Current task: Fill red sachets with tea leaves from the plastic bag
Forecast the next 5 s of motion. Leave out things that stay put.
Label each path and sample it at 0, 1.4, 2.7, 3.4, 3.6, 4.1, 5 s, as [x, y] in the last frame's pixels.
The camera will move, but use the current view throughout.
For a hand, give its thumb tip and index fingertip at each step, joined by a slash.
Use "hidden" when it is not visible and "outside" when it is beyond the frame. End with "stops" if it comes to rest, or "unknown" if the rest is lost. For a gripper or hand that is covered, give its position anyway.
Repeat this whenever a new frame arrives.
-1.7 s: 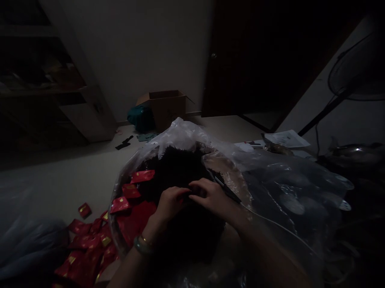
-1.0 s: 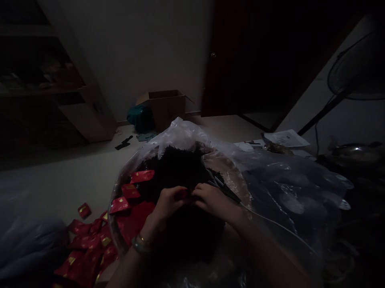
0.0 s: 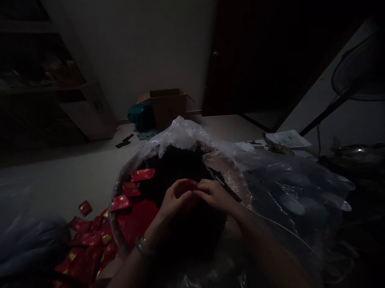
black corded heat sealer: [227, 189] [227, 189] [227, 189] [218, 178] [219, 180] [201, 191] [199, 187]
left hand: [193, 194]/[192, 185] [189, 188]/[189, 189] [200, 208]/[197, 203] [198, 199]/[194, 192] [199, 201]/[195, 193] [202, 208]/[201, 202] [203, 208]/[200, 202]
right hand: [194, 192]/[194, 198] [193, 187]/[193, 184] [191, 192]/[188, 188] [215, 185]/[213, 171] [210, 179]/[206, 171] [199, 200]/[193, 185] [198, 193]/[195, 182]

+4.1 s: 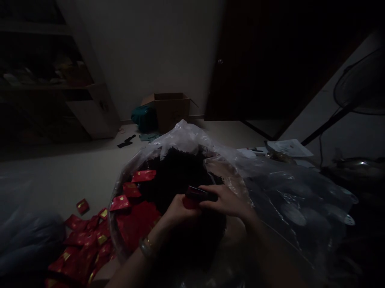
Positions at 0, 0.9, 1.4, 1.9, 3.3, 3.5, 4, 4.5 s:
red sachet with gold label: [191, 202] [191, 203] [191, 212] [191, 211] [193, 208] [195, 212] [192, 220] [194, 216]
black corded heat sealer: [202, 194] [200, 190] [198, 189] [199, 188] [210, 177] [204, 180] stops
left hand: [203, 212]/[201, 206] [203, 213]/[200, 206] [188, 186]/[201, 200] [188, 184]/[202, 203] [191, 187]/[201, 194] [198, 194]/[199, 192] [193, 191]/[190, 203] [195, 194]/[194, 198]
right hand: [200, 204]/[194, 189] [199, 197]/[196, 186] [198, 193]/[193, 189] [199, 192]/[195, 189] [203, 184]/[204, 169] [198, 193]/[199, 173] [198, 196]/[200, 189] [197, 194]/[200, 187]

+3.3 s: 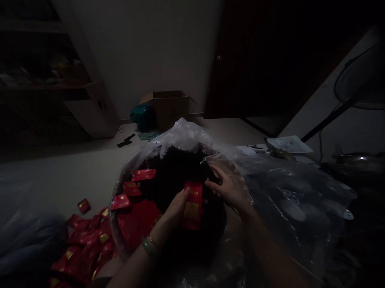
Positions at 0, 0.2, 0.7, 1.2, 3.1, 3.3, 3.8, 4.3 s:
red sachet with gold label: [192, 206] [195, 209] [192, 218] [194, 214] hidden hidden hidden hidden
black corded heat sealer: [209, 175] [203, 178] [204, 179] [205, 179] [209, 179] [209, 182] [212, 183] [214, 188]
left hand: [191, 185]/[201, 192] [198, 192]/[199, 190] [193, 189]/[190, 201] [195, 191]/[194, 196] [157, 206]/[156, 200] [159, 210]/[157, 197] [158, 206]/[158, 196] [157, 201]/[157, 198]
right hand: [203, 182]/[203, 167] [198, 191]/[198, 171] [198, 194]/[199, 187] [197, 191]/[199, 185] [205, 183]/[204, 173] [203, 189]/[202, 176] [213, 193]/[209, 179] [177, 252]/[172, 234]

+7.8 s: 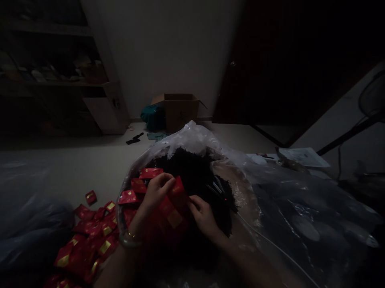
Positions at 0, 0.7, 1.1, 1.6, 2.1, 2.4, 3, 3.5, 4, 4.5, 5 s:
red sachet with gold label: [180, 196] [193, 194] [195, 193] [194, 192] [194, 195] [192, 198] [191, 200] [203, 191] [200, 191] [195, 198] [199, 196]
left hand: [175, 179]/[174, 181] [176, 196]/[182, 197] unknown
right hand: [187, 201]/[181, 204] [205, 185]/[199, 183] [208, 182]/[203, 181] [212, 180]/[207, 175] [206, 182]/[200, 183] [203, 193]/[196, 183] [191, 212]/[190, 215] [211, 186]/[212, 193] [201, 194]/[197, 194] [207, 189]/[190, 193] [211, 180]/[195, 199]

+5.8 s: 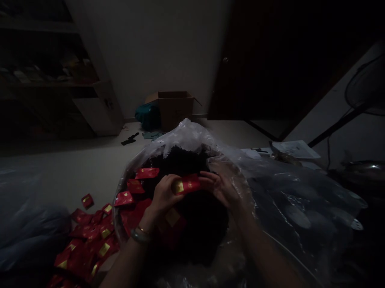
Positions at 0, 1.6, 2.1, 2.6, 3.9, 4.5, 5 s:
red sachet with gold label: [187, 186] [191, 202] [190, 207] [193, 205] [181, 191] [182, 191] [187, 194]
left hand: [181, 192]/[182, 180] [192, 187]/[200, 198] [193, 189]/[200, 197] unknown
right hand: [218, 168]/[200, 175] [194, 189]/[190, 184] [193, 189]/[194, 200] [198, 182]/[194, 188] [195, 205]/[191, 183] [197, 201]/[189, 191] [206, 186]/[205, 179]

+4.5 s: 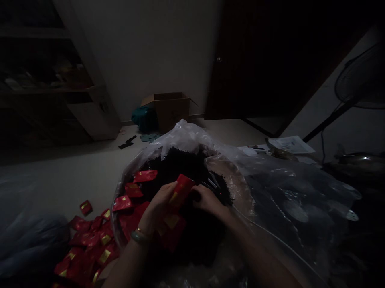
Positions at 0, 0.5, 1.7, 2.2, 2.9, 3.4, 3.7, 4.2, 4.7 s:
red sachet with gold label: [180, 193] [185, 195] [195, 196] [192, 190] [184, 191] [169, 194] [169, 189] [184, 191] [187, 193]
left hand: [183, 185]/[184, 191] [188, 188]/[190, 197] [193, 196]/[198, 194] [189, 191]/[194, 184] [182, 192]/[184, 194] [169, 185]/[168, 189] [164, 180]/[166, 183] [182, 195]/[182, 195] [187, 199]/[186, 198]
right hand: [196, 202]/[188, 192] [204, 186]/[202, 179] [199, 200]/[196, 198] [199, 197]/[192, 188] [195, 189]/[192, 174] [186, 221]/[178, 191] [184, 218]/[176, 199] [195, 189]/[191, 180] [202, 197]/[186, 183]

